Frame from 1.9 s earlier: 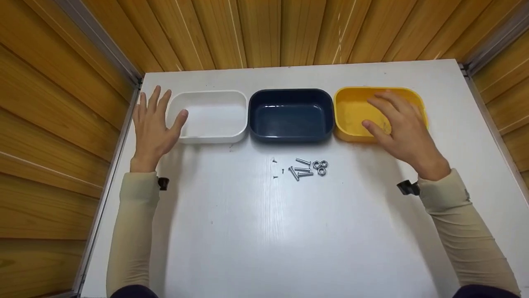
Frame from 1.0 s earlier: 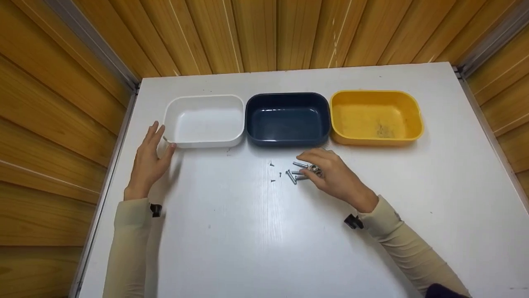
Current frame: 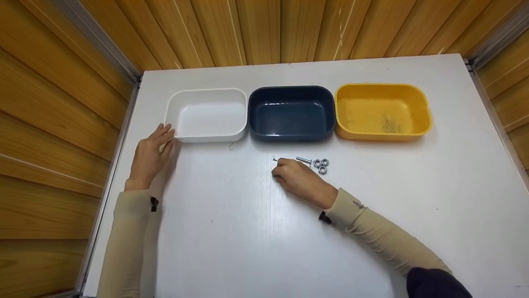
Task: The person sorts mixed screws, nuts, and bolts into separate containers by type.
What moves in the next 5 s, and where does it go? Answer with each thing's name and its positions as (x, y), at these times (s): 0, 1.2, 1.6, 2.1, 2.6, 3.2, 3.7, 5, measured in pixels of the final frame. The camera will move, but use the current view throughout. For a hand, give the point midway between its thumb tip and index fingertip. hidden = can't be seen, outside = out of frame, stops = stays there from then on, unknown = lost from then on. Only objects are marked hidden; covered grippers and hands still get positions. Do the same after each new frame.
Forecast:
small dark screw: hidden hidden hidden hidden (251, 141) (237, 133) (228, 122) hidden
right hand: (279, 180) (277, 177) (273, 171) (265, 159) (255, 142) (241, 131) (234, 121) (229, 123)

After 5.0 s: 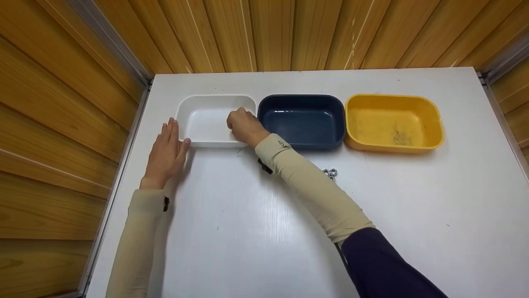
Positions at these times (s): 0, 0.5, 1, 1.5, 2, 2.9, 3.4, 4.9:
small dark screw: (283, 168) (283, 168) (283, 168) (283, 168) hidden hidden hidden (260, 146)
right hand: (238, 130) (237, 129) (237, 132) (246, 134) (264, 154) (284, 171) (286, 171) (267, 149)

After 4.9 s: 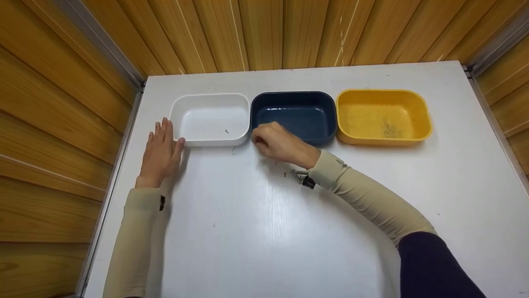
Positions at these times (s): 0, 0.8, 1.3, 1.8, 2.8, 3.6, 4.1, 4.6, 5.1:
small dark screw: (254, 142) (239, 130) (232, 118) (225, 115) hidden hidden hidden (237, 128) (237, 128)
right hand: (261, 146) (245, 131) (237, 121) (229, 117) (231, 121) (230, 128) (236, 137) (250, 150) (270, 166)

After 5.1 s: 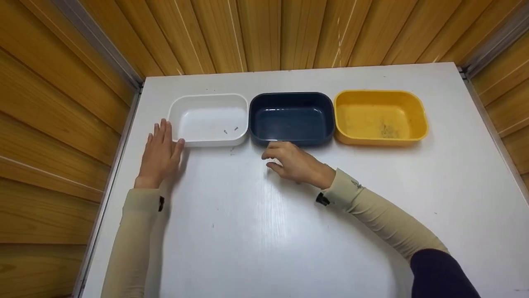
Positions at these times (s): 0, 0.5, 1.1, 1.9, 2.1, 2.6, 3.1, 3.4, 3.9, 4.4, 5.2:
small dark screw: hidden hidden (282, 175) (281, 175) (280, 175) (273, 168) (266, 159) (261, 153) (248, 142) (238, 131) (228, 126)
right hand: (269, 166) (281, 173) (286, 178) (289, 178) (289, 178) (280, 171) (272, 161) (266, 156) (253, 144) (246, 135) (235, 129)

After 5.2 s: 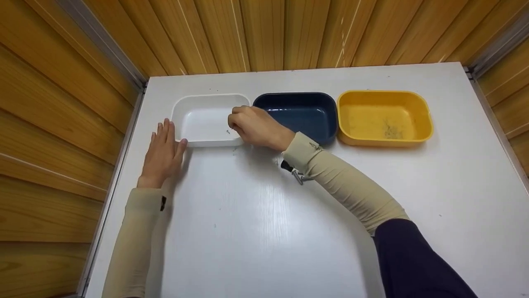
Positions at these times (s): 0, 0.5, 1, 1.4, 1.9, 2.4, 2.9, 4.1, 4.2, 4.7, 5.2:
right hand: (237, 129) (235, 127) (231, 126) (231, 123) (226, 121) (233, 119) (244, 122) (288, 140) (292, 141) (305, 148) (310, 157)

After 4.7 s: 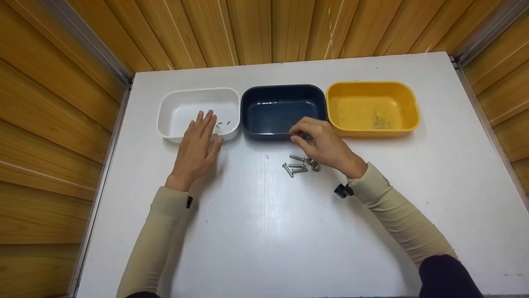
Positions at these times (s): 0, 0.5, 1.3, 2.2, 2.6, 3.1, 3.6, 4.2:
silver bolt: (300, 171) (300, 171) (300, 171) (297, 171) (297, 171) (296, 172) (296, 164) (295, 145)
left hand: (222, 129) (247, 136) (254, 125) unknown
right hand: (295, 140) (299, 149) (298, 163) (299, 176) (299, 176) (298, 174) (297, 167) (297, 148)

